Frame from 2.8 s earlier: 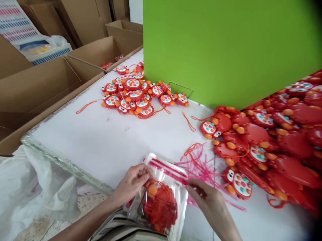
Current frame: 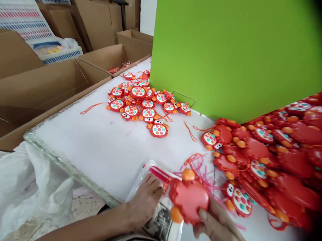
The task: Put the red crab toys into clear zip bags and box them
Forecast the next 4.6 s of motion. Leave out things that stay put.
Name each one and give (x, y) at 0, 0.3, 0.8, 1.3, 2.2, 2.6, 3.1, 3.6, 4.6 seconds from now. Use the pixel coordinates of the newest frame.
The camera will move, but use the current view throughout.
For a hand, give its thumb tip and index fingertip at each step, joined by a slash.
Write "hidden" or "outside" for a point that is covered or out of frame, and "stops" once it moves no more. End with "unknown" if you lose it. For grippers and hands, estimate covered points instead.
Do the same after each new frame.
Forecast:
red crab toy: (190, 198) (173, 188) (165, 211) (154, 219) (156, 217) (157, 215) (151, 211) (42, 81) hidden
clear plastic bag: (158, 208) (159, 211) (159, 214) (152, 215) (153, 212) (154, 212) (149, 209) (42, 81) hidden
clear plastic bag: hidden hidden hidden hidden hidden hidden hidden (162, 201) (157, 209)
left hand: (162, 194)/(165, 196) (154, 191)/(160, 194) (156, 177)/(155, 186) (157, 180)/(158, 187) (149, 180)/(149, 184) (148, 180)/(147, 184) (133, 183)/(127, 187) (154, 195)/(157, 187) (162, 197)/(164, 200)
right hand: (198, 204)/(187, 197) (182, 202)/(182, 179) (179, 202)/(171, 195) (165, 186)/(160, 182) (234, 224)/(231, 219) (173, 196)/(177, 201) (190, 189)/(184, 193) (157, 137)/(152, 124) unknown

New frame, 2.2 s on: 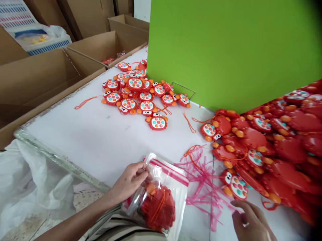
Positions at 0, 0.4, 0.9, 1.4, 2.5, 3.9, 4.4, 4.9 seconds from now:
red crab toy: (158, 208) (159, 206) (153, 202) (24, 70) hidden hidden hidden hidden
clear plastic bag: (155, 203) (156, 203) (151, 200) (24, 70) hidden hidden hidden hidden
red crab toy: (158, 123) (158, 123) (158, 123) (155, 122) hidden (156, 208) stops
clear plastic bag: hidden hidden hidden (164, 192) (158, 199) (155, 204) (157, 203) (154, 205)
left hand: (150, 172)/(150, 176) (149, 173)/(148, 176) (134, 176)/(128, 181) (155, 187)/(158, 179) (163, 188)/(165, 190) (157, 172)/(158, 179) (154, 174)/(157, 181) (153, 173)/(152, 178)
right hand: (232, 208)/(229, 204) (174, 186)/(178, 191) (190, 179)/(185, 183) (157, 130)/(151, 117) unknown

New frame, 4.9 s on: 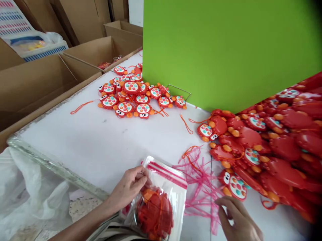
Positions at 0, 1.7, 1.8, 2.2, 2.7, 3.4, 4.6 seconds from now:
red crab toy: (154, 213) (56, 108) (56, 108) (58, 108) outside hidden hidden
clear plastic bag: (152, 210) (56, 108) (56, 108) (58, 108) outside hidden hidden
red crab toy: (143, 109) (157, 114) (162, 121) (161, 126) stops

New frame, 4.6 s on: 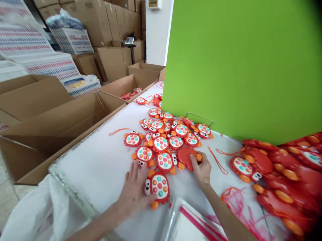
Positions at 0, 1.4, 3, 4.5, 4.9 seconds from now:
red crab toy: (187, 157) (218, 166) outside outside outside
clear plastic bag: (194, 228) (194, 228) outside outside outside
red crab toy: (159, 186) (169, 173) (166, 174) stops
red crab toy: (144, 155) (150, 150) stops
left hand: (153, 185)/(145, 159) (163, 182)/(158, 163) outside outside outside
right hand: (191, 154)/(194, 153) (222, 164)/(222, 162) outside outside outside

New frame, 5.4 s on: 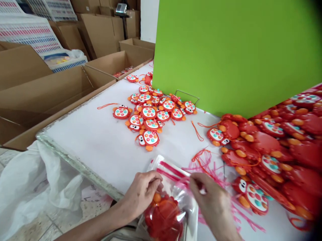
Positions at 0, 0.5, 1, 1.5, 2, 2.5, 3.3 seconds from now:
red crab toy: (149, 137) (149, 137) (149, 137) (149, 137) (154, 137) (194, 142) (203, 224)
left hand: (160, 179)/(164, 188) (159, 177)/(156, 182) (148, 177)/(149, 185) unknown
right hand: (193, 179)/(191, 180) (229, 212)/(226, 209) (190, 198)/(186, 205) (159, 151)/(153, 141) (157, 143)/(153, 133) (193, 147)/(196, 143) (215, 225)/(210, 201)

